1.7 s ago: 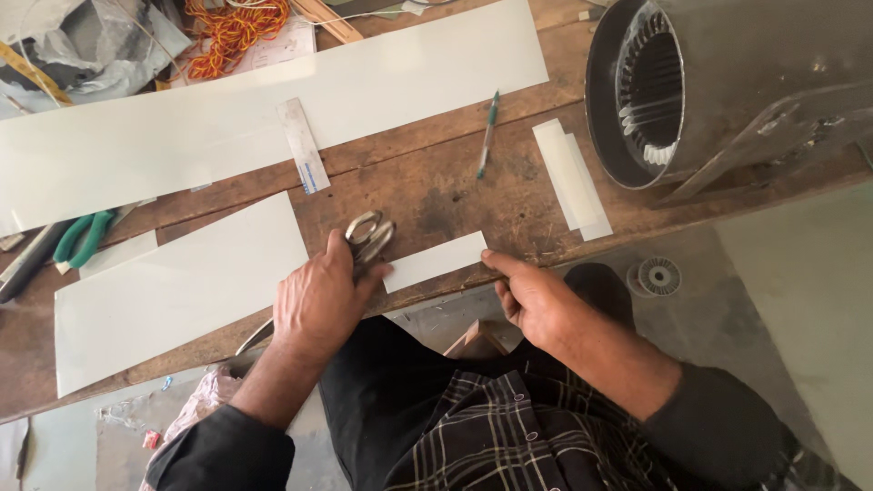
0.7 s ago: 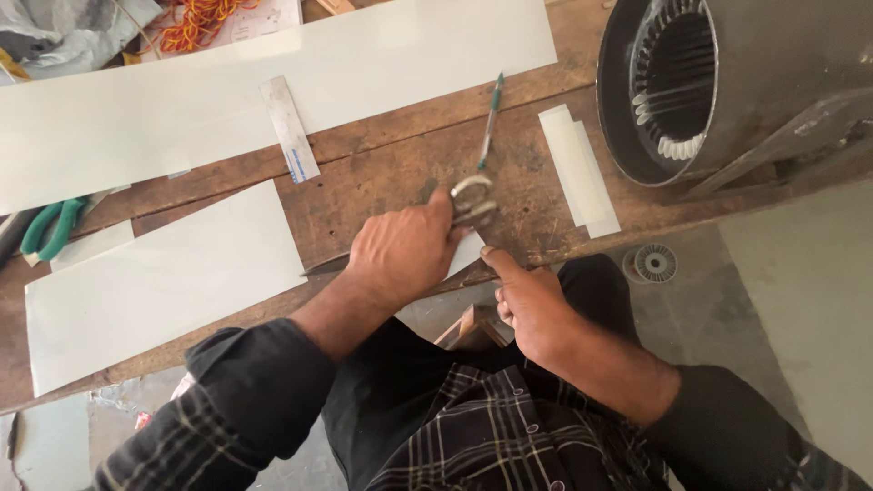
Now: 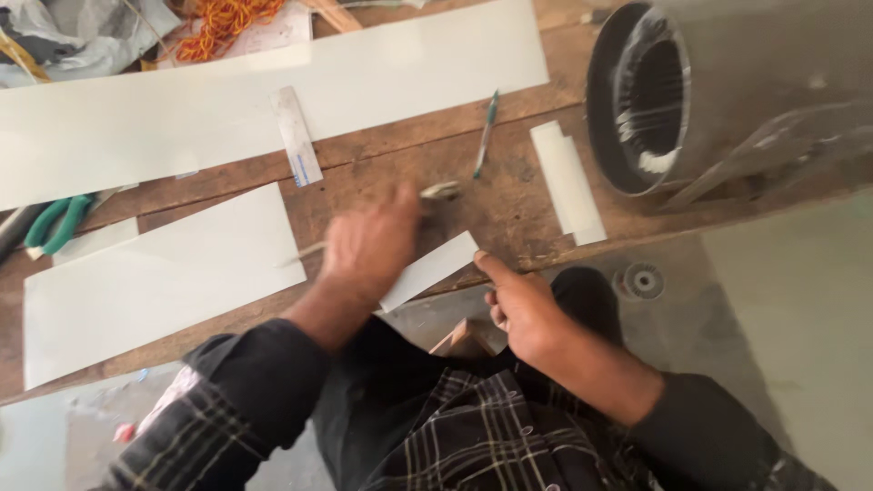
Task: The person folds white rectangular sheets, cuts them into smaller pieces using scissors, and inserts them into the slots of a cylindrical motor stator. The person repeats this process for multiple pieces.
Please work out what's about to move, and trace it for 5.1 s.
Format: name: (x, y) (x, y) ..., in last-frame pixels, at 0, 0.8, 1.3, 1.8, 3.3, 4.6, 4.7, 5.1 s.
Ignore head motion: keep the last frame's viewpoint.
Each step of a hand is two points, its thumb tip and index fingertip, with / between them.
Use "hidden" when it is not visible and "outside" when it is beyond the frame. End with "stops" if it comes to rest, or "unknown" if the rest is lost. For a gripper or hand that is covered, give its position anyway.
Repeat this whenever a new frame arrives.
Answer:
large metal scissors: (389, 221) (348, 191) stops
small white rectangular strip: (430, 270) (492, 302) (511, 300) (558, 192) (538, 165) hidden hidden hidden
cylindrical motor stator: (737, 93) (737, 93) (737, 93) (737, 93) (744, 50) (759, 59) (756, 56) (758, 62)
left hand: (405, 214)/(399, 195) (478, 298)/(481, 292) (498, 348)/(513, 302) (568, 206)/(567, 176) (621, 134)/(620, 133) (619, 146)/(603, 130) (622, 139)/(610, 132) (620, 138)/(614, 119)
right hand: (480, 257)/(483, 273) (509, 296)/(502, 299) (533, 299)/(527, 298) (655, 239)/(641, 243) outside outside outside outside

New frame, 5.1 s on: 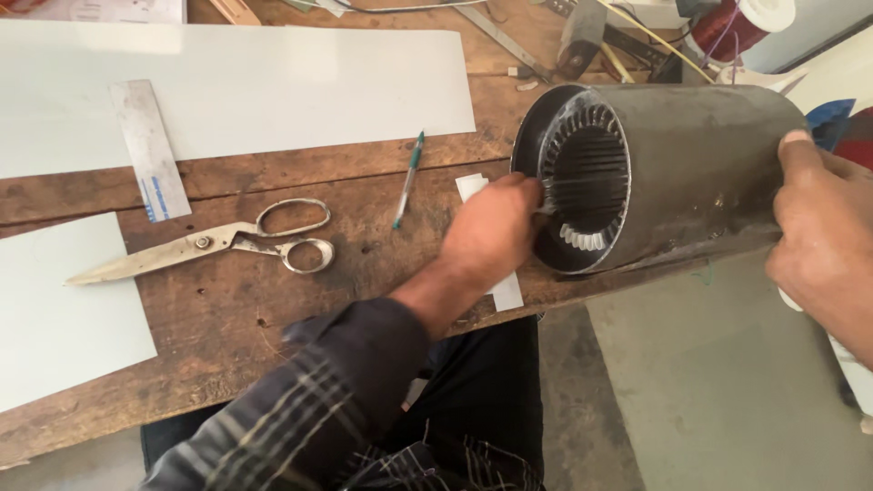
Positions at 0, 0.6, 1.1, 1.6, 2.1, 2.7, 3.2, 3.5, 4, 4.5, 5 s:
small white rectangular strip: hidden hidden hidden hidden (448, 251) (417, 322) (406, 419) (411, 422) (416, 417) stops
cylindrical motor stator: (657, 175) (659, 176) (659, 176) (662, 176) (649, 177) (639, 218) stops
left hand: (536, 218)/(531, 197) (535, 219)/(525, 208) (538, 214)/(532, 214) (516, 218)/(518, 205) (459, 355)/(461, 314) (354, 354)/(346, 322) (365, 394)/(356, 383) (368, 399)/(363, 391) (368, 406)/(373, 403) (375, 400)/(376, 401) (373, 394)/(374, 397)
right hand: (751, 229)/(746, 230) (767, 211)/(754, 212) (763, 232)/(751, 211) (787, 220)/(788, 149) (776, 214)/(774, 159) (555, 358)/(531, 354) (386, 377)/(371, 380) (390, 392)/(380, 394) (392, 403)/(383, 404) (393, 402)/(385, 403) (396, 397)/(386, 394)

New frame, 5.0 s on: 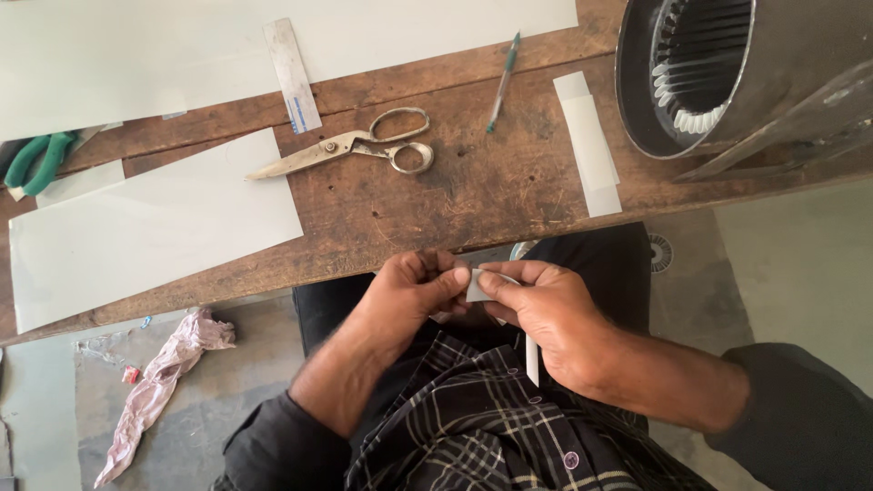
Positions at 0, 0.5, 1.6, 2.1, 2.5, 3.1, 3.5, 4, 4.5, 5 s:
small white rectangular strip: (511, 303) (520, 292) (518, 279) (518, 273) (518, 266) (519, 267) (497, 284) (450, 221) (499, 251) (504, 263)
left hand: (467, 272)/(468, 277) (470, 259)/(465, 259) (466, 243)/(454, 245) (466, 243)/(457, 241) (465, 245)/(467, 249) (464, 249)/(467, 250) (450, 228)/(442, 224) (397, 226)/(397, 219) (457, 218)/(449, 206) (462, 228)/(463, 228)
right hand: (488, 278)/(480, 278) (486, 271)/(476, 271) (485, 254)/(476, 252) (488, 250)/(479, 248) (490, 247)/(481, 246) (490, 246)/(480, 245) (477, 247)/(471, 257) (510, 204)/(508, 209) (484, 210)/(468, 225) (480, 231)/(476, 234)

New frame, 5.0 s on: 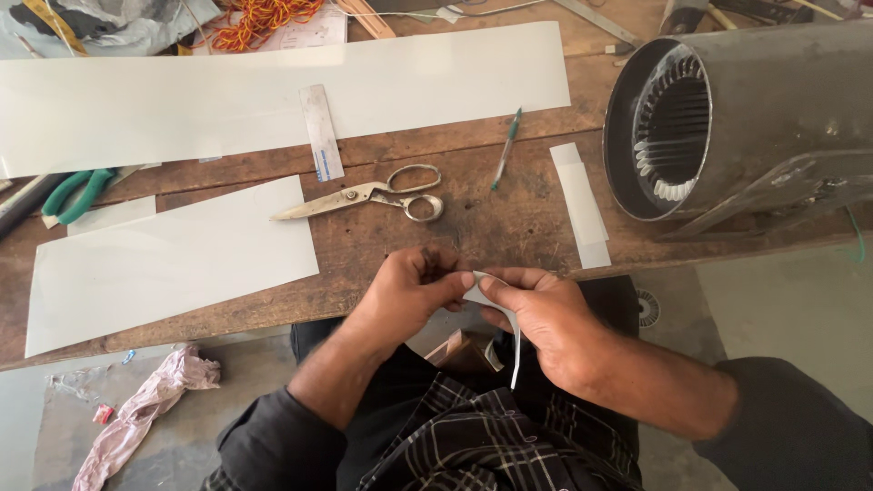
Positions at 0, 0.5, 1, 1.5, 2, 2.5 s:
small white rectangular strip: (507, 312) (512, 310) (511, 310) (509, 315) (511, 329) (507, 388)
left hand: (470, 277)/(470, 278) (474, 276)/(472, 282) (474, 266)/(467, 261) (476, 270)/(473, 272) (470, 303)/(468, 304) (458, 370)/(458, 365)
right hand: (486, 281)/(481, 284) (486, 282)/(486, 283) (486, 276)/(481, 278) (486, 278)/(481, 282) (485, 308)/(480, 306) (479, 368)/(476, 363)

